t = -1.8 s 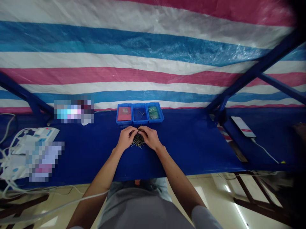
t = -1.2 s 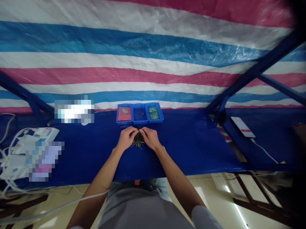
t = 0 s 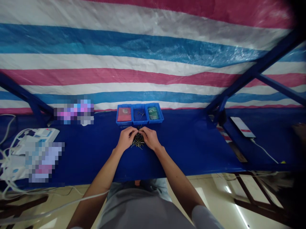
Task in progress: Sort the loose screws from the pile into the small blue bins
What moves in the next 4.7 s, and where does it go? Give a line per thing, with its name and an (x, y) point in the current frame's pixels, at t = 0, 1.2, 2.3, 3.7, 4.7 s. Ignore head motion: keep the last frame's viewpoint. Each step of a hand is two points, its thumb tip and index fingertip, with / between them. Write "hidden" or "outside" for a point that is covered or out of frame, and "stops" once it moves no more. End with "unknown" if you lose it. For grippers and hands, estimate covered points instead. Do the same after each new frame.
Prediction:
left hand: (137, 131)/(138, 133) (138, 131)/(139, 133) (131, 126)/(132, 128) (134, 128)/(134, 128) (137, 130)/(138, 131)
right hand: (140, 131)/(138, 132) (142, 128)/(146, 136) (146, 124)/(144, 124) (145, 128)/(144, 129) (141, 130)/(138, 130)

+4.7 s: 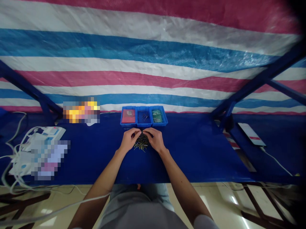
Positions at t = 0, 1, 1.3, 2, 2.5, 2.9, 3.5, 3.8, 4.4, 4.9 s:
right hand: (144, 132)/(142, 132) (143, 134)/(140, 134) (142, 133)/(143, 138) (144, 133)/(141, 133) (144, 132)/(143, 135) (144, 132)/(141, 133) (144, 132)/(144, 137) (144, 133)/(141, 133) (143, 133)/(142, 132) (144, 132)/(142, 135)

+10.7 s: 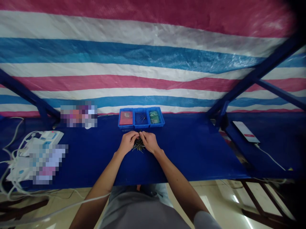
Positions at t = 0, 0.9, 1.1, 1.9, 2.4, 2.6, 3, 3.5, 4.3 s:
right hand: (140, 133)/(142, 139) (140, 134)/(141, 139) (140, 134)/(142, 139) (140, 134)/(142, 140) (141, 134)/(138, 135) (141, 133)/(140, 135) (142, 133)/(143, 139) (140, 135)/(138, 134) (141, 133)/(144, 140)

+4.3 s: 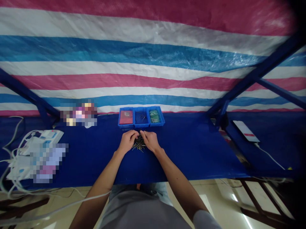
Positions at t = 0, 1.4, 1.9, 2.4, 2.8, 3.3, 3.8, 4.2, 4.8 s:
small dark screw: (139, 132) (139, 132) (140, 133) (148, 125) (146, 114) hidden hidden hidden hidden
left hand: (138, 133)/(138, 137) (138, 133)/(138, 137) (138, 133)/(139, 137) (135, 131)/(136, 134) (134, 130)/(135, 132) (134, 130)/(135, 132) (136, 131)/(137, 133) stops
right hand: (141, 132)/(144, 140) (141, 133)/(138, 133) (142, 132)/(142, 136) (149, 126)/(147, 127) (147, 117)/(146, 114) (147, 130)/(147, 130) (148, 129)/(148, 131) stops

